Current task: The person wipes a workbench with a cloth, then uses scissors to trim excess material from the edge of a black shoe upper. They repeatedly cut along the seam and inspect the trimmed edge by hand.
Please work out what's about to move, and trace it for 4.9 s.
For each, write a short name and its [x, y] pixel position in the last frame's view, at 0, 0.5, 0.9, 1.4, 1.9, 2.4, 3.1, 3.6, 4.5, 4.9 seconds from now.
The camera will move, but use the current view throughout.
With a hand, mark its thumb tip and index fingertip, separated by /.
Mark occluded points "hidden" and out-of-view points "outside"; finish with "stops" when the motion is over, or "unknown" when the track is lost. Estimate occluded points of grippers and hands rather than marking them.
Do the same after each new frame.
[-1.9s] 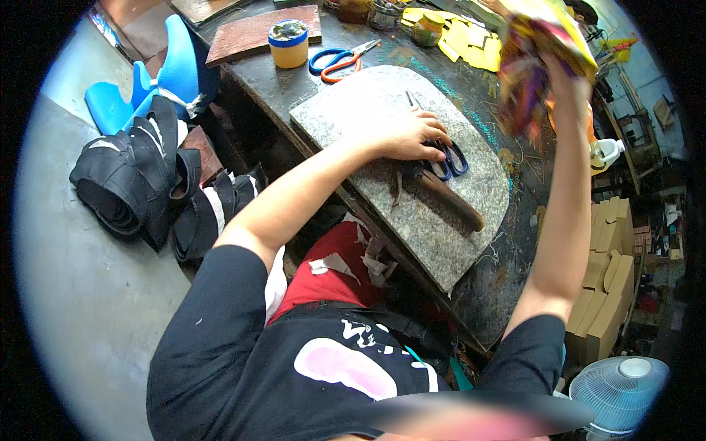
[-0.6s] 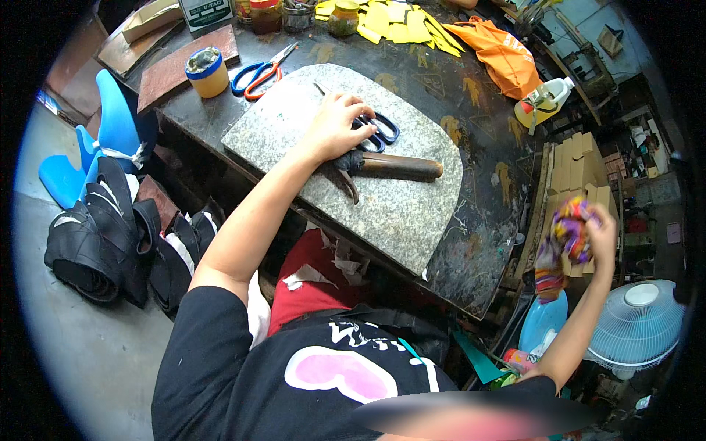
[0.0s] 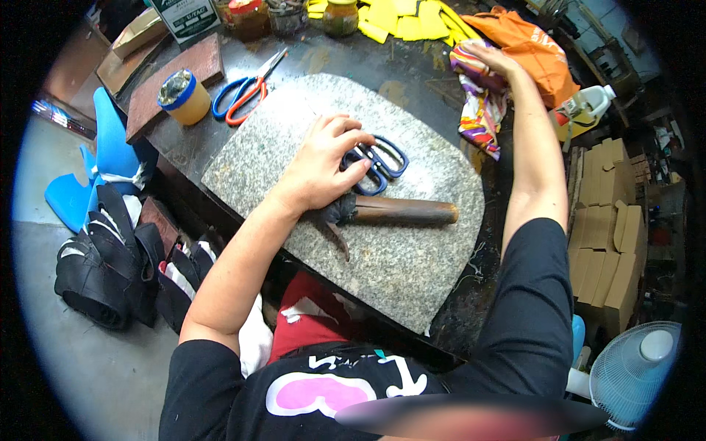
multicolored patterned cloth: [479, 94] [511, 242] [544, 256] [497, 299] [472, 296] [496, 174] [566, 230] [452, 92] [314, 51] [351, 43]
red and blue-handled scissors: [247, 90] [247, 90] [247, 90] [247, 90] [247, 90] [247, 90] [247, 90] [247, 90] [263, 80] [252, 90]
left hand: [365, 164]/[368, 141] [363, 154]/[369, 135] [363, 147]/[370, 130] [357, 143]/[366, 127] [358, 145]/[366, 130] [359, 146]/[366, 131] [361, 151]/[368, 131] [368, 152]/[370, 129] [284, 92]/[261, 80] [264, 86]/[246, 76]
right hand: [460, 57]/[462, 47] [494, 271]/[502, 243] [552, 271]/[556, 245] [499, 320]/[509, 304] [447, 327]/[454, 315] [483, 149]/[494, 130] [566, 249]/[569, 231] [441, 96]/[446, 83] [334, 65]/[327, 51] [363, 65]/[364, 55]

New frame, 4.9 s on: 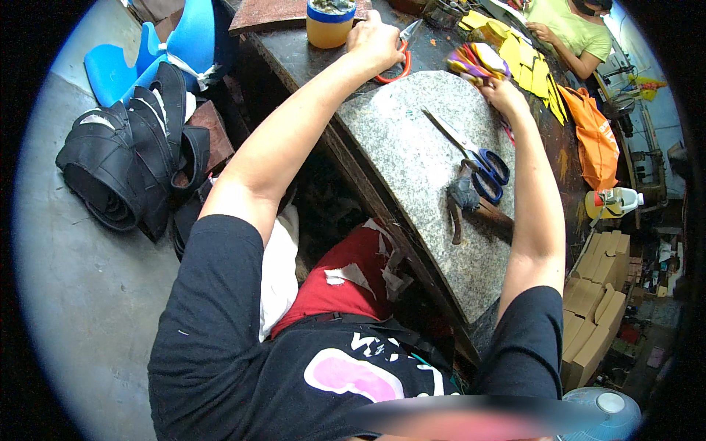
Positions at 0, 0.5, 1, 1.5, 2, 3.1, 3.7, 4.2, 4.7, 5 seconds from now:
multicolored patterned cloth: [477, 63] [328, 76] [318, 82] [343, 67] [393, 230] [526, 283] [507, 223] [305, 267] [551, 223] [502, 296]
large dark blue-handled scissors: [474, 160] [474, 160] [474, 160] [474, 160] [474, 160] [461, 142] [453, 117] [466, 124] [478, 130] [472, 124]
red and blue-handled scissors: [395, 55] [340, 20] [269, 28] [288, 31] [401, 54] [390, 55] stops
wooden-handled hammer: [477, 205] hidden hidden hidden hidden [504, 201] [522, 177] [547, 155] [464, 140] [465, 142]
left hand: [406, 58]/[391, 39] outside outside/[219, 5] outside/[234, 10] [407, 50]/[395, 35] [479, 189]/[501, 179] [500, 176]/[526, 164] [520, 149]/[545, 138] [443, 135]/[475, 130] [439, 133]/[479, 120]
right hand: [479, 86]/[481, 77] [354, 78]/[335, 69] [334, 98]/[324, 81] [359, 85]/[352, 67] [445, 242]/[436, 211] [534, 299]/[543, 290] [481, 247]/[501, 223] [334, 269]/[315, 254] [544, 231]/[557, 221] [492, 327]/[507, 314]

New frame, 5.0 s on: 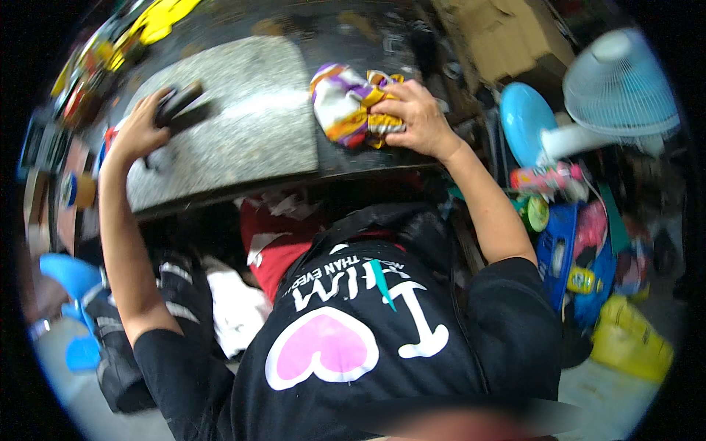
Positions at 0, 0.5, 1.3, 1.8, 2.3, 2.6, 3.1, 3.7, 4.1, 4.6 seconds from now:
multicolored patterned cloth: [351, 106] [409, 70] [275, 177] [190, 187] [131, 198] [108, 208] [93, 185] [75, 201] [84, 193] [91, 196]
wooden-handled hammer: [171, 110] [160, 122] stops
left hand: [159, 131]/[165, 87] [308, 166]/[312, 128] [280, 182]/[247, 139] [213, 211]/[192, 199] [145, 204]/[121, 200] [110, 217]/[94, 215] [92, 189]/[76, 183] [95, 203]/[81, 197] [85, 196]/[74, 194] [288, 163]/[291, 141]
right hand: [387, 131]/[377, 108] [411, 95]/[413, 69] [317, 212]/[290, 162] [351, 152]/[336, 112] [337, 133]/[320, 105] [339, 133]/[322, 106] [335, 132]/[323, 106] [334, 132]/[318, 111] [340, 171]/[329, 128] [522, 228]/[513, 207]

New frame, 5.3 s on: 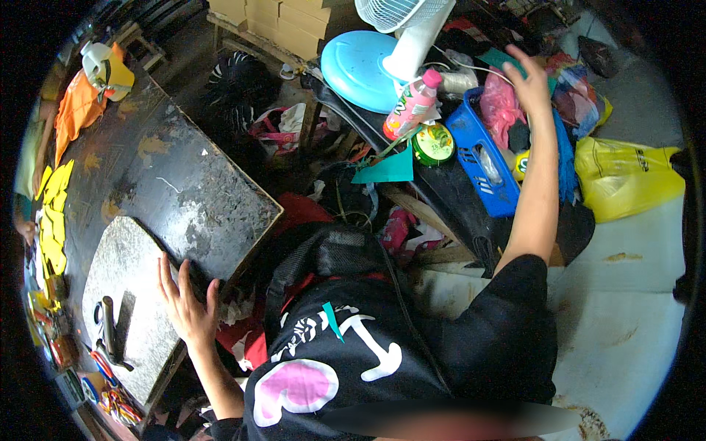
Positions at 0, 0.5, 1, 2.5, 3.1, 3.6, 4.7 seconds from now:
left hand: [210, 281]/[184, 261] [214, 285]/[187, 266] [216, 289]/[188, 266] [341, 259]/[332, 240] [341, 257]/[331, 241] [344, 255]/[334, 241] [347, 255]/[336, 241]
right hand: [502, 65]/[508, 49] [487, 72]/[508, 76] [521, 88]/[530, 90] [491, 69]/[497, 67] [491, 60]/[496, 61] [492, 68]/[492, 69] [559, 56]/[570, 58]

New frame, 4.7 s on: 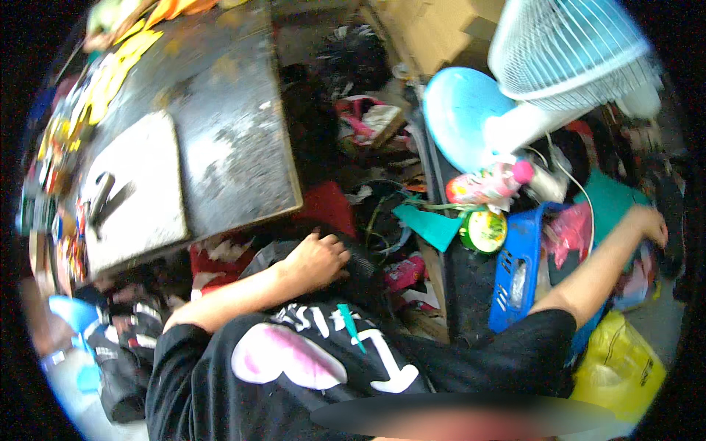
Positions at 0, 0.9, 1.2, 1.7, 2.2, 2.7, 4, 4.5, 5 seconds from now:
large dark blue-handled scissors: [98, 187] [98, 187] [98, 187] [98, 187] [109, 177] [163, 86] [249, 195] [229, 191] [207, 158]
black shoe upper: [669, 245] [214, 108] [220, 112] [215, 86] [208, 91] [213, 103] [188, 133] [175, 105] [192, 106]
left hand: [341, 275]/[341, 256] [330, 271]/[334, 243] [288, 279]/[294, 259] [218, 191]/[187, 144] [205, 183]/[183, 145] [203, 191]/[179, 149] [164, 206]/[153, 176] [143, 157]/[134, 136] [145, 148]/[155, 137]
right hand: [648, 216]/[656, 225] [245, 151]/[224, 105] [294, 154]/[291, 122] [104, 173]/[100, 172] [107, 171]/[111, 157] [181, 94]/[193, 89] [257, 210]/[267, 206] [235, 210]/[252, 197] [216, 178]/[231, 161]

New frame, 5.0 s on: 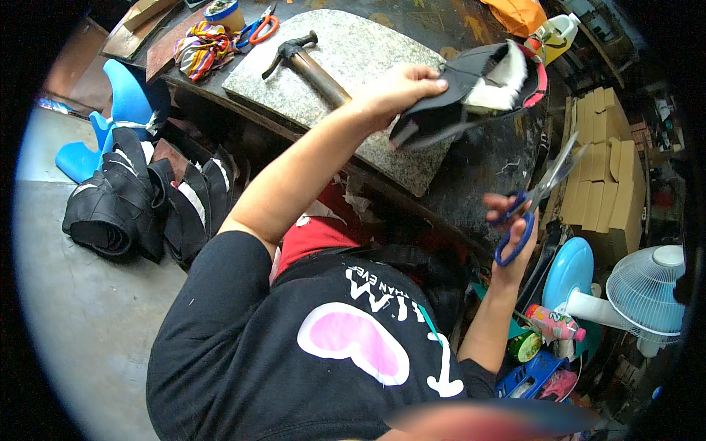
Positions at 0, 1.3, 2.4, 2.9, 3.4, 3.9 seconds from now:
large dark blue-handled scissors: [532, 202] [536, 127] [475, 233] [462, 244] [448, 222] [453, 220]
black shoe upper: [469, 95] [461, 133] [459, 132] [454, 134] [457, 130] [458, 129]
left hand: [444, 89]/[443, 85] [419, 118]/[420, 107] [417, 177]/[427, 152] [418, 164]/[421, 156] [415, 139]/[411, 136] [415, 139]/[412, 133]
right hand: [521, 215]/[510, 199] [509, 130]/[529, 129] [482, 247]/[461, 246] [471, 260]/[451, 262] [466, 234]/[437, 247] [474, 232]/[440, 245]

